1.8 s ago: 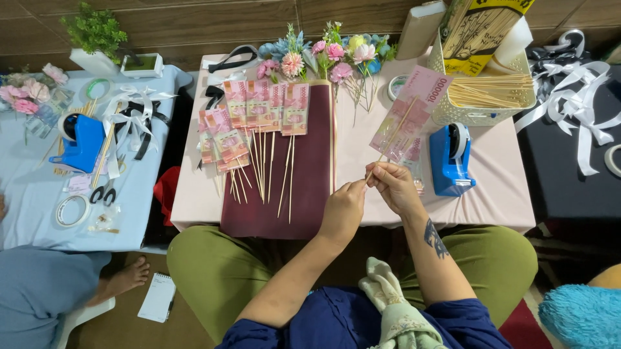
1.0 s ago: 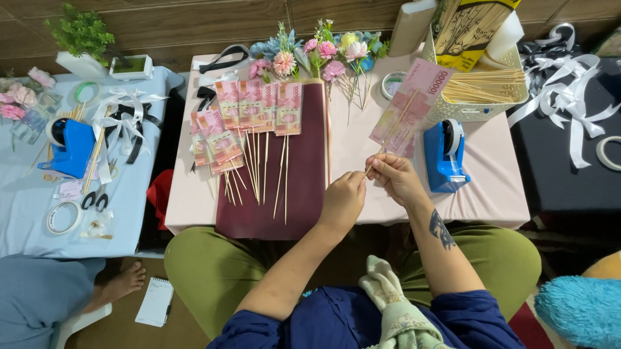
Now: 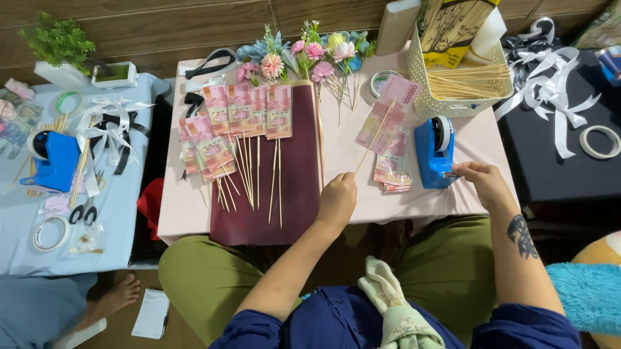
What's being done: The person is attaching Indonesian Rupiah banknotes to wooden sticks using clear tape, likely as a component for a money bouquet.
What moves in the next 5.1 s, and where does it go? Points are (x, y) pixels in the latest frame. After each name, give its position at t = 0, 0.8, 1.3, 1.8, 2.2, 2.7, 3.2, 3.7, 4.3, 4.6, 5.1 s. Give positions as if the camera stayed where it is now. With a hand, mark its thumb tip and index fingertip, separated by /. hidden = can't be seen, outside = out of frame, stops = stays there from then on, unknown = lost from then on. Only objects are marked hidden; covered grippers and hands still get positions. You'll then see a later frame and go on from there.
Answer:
pink banknote taped to a wooden stick: (386, 115) (379, 112) (381, 111) (387, 114) (400, 116) (411, 88) (393, 87) (398, 94) (411, 97) (413, 105) (408, 95)
piece of clear tape: (449, 174) (413, 182) (361, 167) (362, 169) (363, 170) (368, 149) (367, 151) (367, 160) hidden hidden hidden
left hand: (352, 184)/(353, 180) (354, 183)/(356, 183) (356, 184)/(359, 183) (356, 183)/(358, 183) (358, 185)/(360, 183) (360, 163)/(365, 158) (359, 167)/(365, 150) (361, 172)/(366, 158) (363, 174)/(365, 170) (358, 176)/(362, 170) (364, 177)/(362, 171)
right hand: (460, 169)/(456, 168) (415, 181)/(414, 179) (364, 167)/(361, 166) (366, 169)/(364, 167) (371, 167)/(363, 168) (373, 144)/(369, 145) (377, 150)/(375, 146) (371, 155)/(369, 156) (374, 156)/(370, 157) (384, 151)/(374, 157) (372, 156)/(370, 157)

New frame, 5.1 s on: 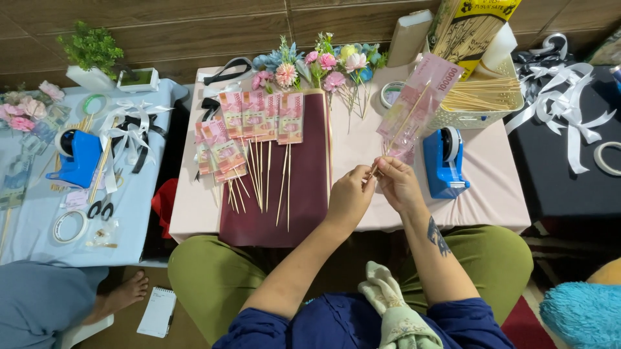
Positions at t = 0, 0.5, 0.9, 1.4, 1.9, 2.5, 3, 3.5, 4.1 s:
pink banknote taped to a wooden stick: (418, 102) (423, 95) (407, 97) (413, 104) (412, 104) (402, 101) (406, 101) (409, 101) (427, 108)
piece of clear tape: hidden hidden hidden (455, 181) (458, 188) (384, 182) (369, 180) (372, 177) (375, 175)
left hand: (372, 181)/(370, 175) (372, 182)/(373, 181) (364, 181)/(366, 180) (363, 186)/(365, 184) (363, 184)/(364, 185) (365, 186)/(366, 188) (366, 188)/(370, 187) (365, 189)/(369, 188) (369, 185)/(370, 178)
right hand: (381, 161)/(379, 162) (387, 155)/(387, 162) (451, 164)/(455, 160) (464, 180)/(461, 180) (463, 187)/(468, 188) (387, 183)/(386, 181) (374, 179)/(372, 178) (380, 174)/(378, 174) (377, 169)/(378, 174)

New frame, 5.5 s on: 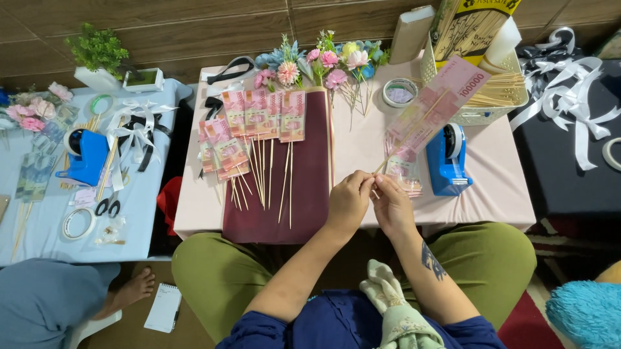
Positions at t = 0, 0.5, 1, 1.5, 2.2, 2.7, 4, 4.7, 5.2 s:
pink banknote taped to a wooden stick: (436, 107) (421, 103) (417, 107) (413, 127) (304, 112) stops
pink banknote in a clear sleeve: (404, 165) (404, 165) (404, 165) (404, 165) (404, 165) (389, 155) (356, 161) stops
wooden skewer: hidden hidden hidden hidden hidden hidden hidden (487, 81) (387, 149)
left hand: (374, 180)/(371, 180) (372, 183)/(373, 178) (373, 188)/(375, 185) (364, 193)/(366, 193) (300, 163)/(300, 167) (300, 166)/(299, 165) (354, 171)/(337, 151) (348, 166)/(340, 143) (363, 173)/(367, 172)
right hand: (380, 177)/(375, 174) (381, 178)/(374, 175) (384, 174)/(381, 176) (371, 183)/(367, 184) (364, 207)/(360, 205) (385, 189)/(386, 184) (480, 108)/(481, 109) (521, 83)/(524, 82) (414, 121)/(415, 120)

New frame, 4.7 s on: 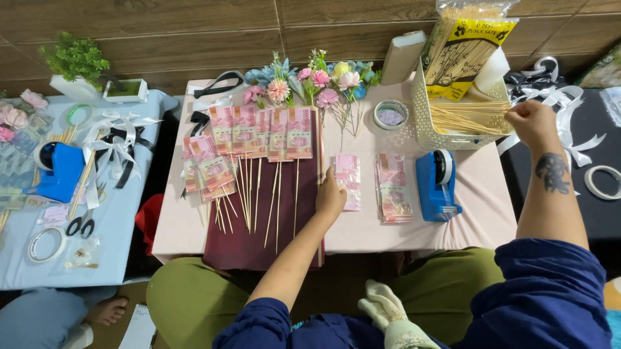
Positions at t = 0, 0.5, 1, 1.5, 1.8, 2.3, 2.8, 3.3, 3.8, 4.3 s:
wooden skewer: (475, 112) (379, 177) (345, 206) (345, 204) stops
piece of clear tape: hidden hidden hidden (449, 208) (446, 210) (449, 214) (450, 217) (412, 226) (345, 174) (341, 172)
left hand: (339, 191)/(331, 168) (354, 199)/(358, 198) (344, 222)/(345, 217) (341, 221)/(342, 221) (341, 221)/(343, 221) (342, 220)/(343, 220) (343, 220)/(344, 219) (342, 220)/(343, 218) (340, 219)/(340, 216) (341, 217)/(339, 214)
right hand: (509, 116)/(511, 115) (405, 151)/(406, 149) (425, 174)/(429, 171) (454, 205)/(455, 204) (450, 208)/(451, 206) (451, 213)/(454, 216) (451, 216)/(455, 218) (413, 223)/(412, 223) (353, 174)/(349, 174) (347, 174)/(343, 174)

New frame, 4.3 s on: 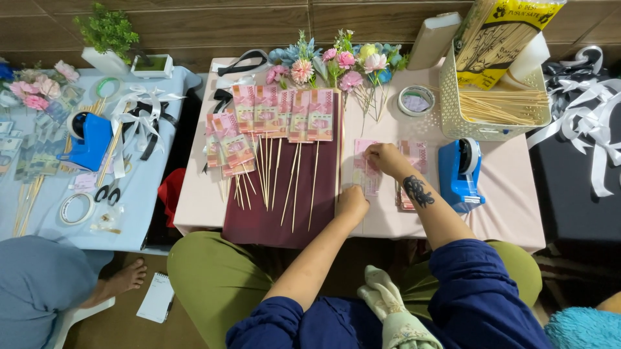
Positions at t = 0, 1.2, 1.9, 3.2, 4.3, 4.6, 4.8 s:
wooden skewer: (366, 184) (365, 186) (366, 201) (366, 201) (364, 190) stops
piece of clear tape: hidden hidden (486, 199) (479, 206) (361, 189) stops
left hand: (362, 201)/(360, 198) (361, 200)/(361, 200) (370, 168)/(370, 157) (370, 171)/(373, 154) (361, 217)/(357, 217) stops
right hand: (370, 158)/(366, 158) (484, 177)/(485, 171) (495, 196)/(495, 192) (481, 206)/(481, 208) (369, 190)/(364, 189) (366, 190)/(363, 188) (367, 188)/(366, 183)

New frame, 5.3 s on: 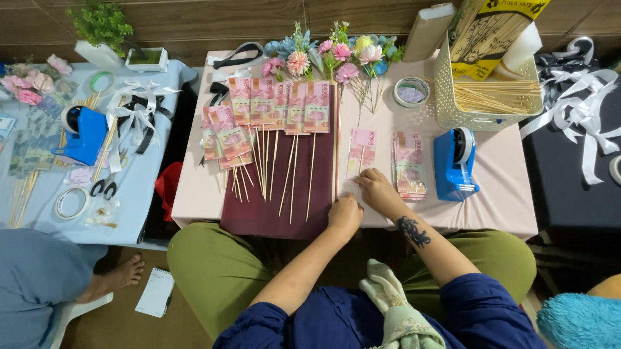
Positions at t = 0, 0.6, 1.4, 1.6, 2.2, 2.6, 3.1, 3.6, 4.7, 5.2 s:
pink banknote in a clear sleeve: (362, 154) (362, 154) (365, 152) (366, 154) (378, 127) (385, 117) (400, 105) (409, 109) (416, 113) (404, 120)
wooden skewer: (358, 174) (357, 177) (364, 173) (363, 175) (375, 150) (378, 138) (389, 132) (394, 135) (399, 137) (390, 141)
wooden skewer: hidden hidden (505, 73) (537, 80) (368, 215) (359, 206) (359, 196) (358, 200) (364, 184) (364, 189)
left hand: (355, 207)/(351, 205) (354, 200)/(349, 198) (361, 198)/(363, 200) (362, 198)/(363, 201) (365, 185)/(370, 181) (364, 180)/(370, 179) (366, 186)/(368, 184) (363, 187)/(365, 186) (363, 188)/(363, 188) (363, 192)/(364, 192)
right hand: (363, 183)/(355, 183) (495, 104)/(495, 103) (546, 89)/(549, 87) (587, 74)/(591, 73) (375, 178)/(374, 177) (371, 168)/(369, 167) (378, 153)/(377, 154) (371, 165)/(368, 164) (383, 160)/(375, 157) (375, 169)/(373, 164)

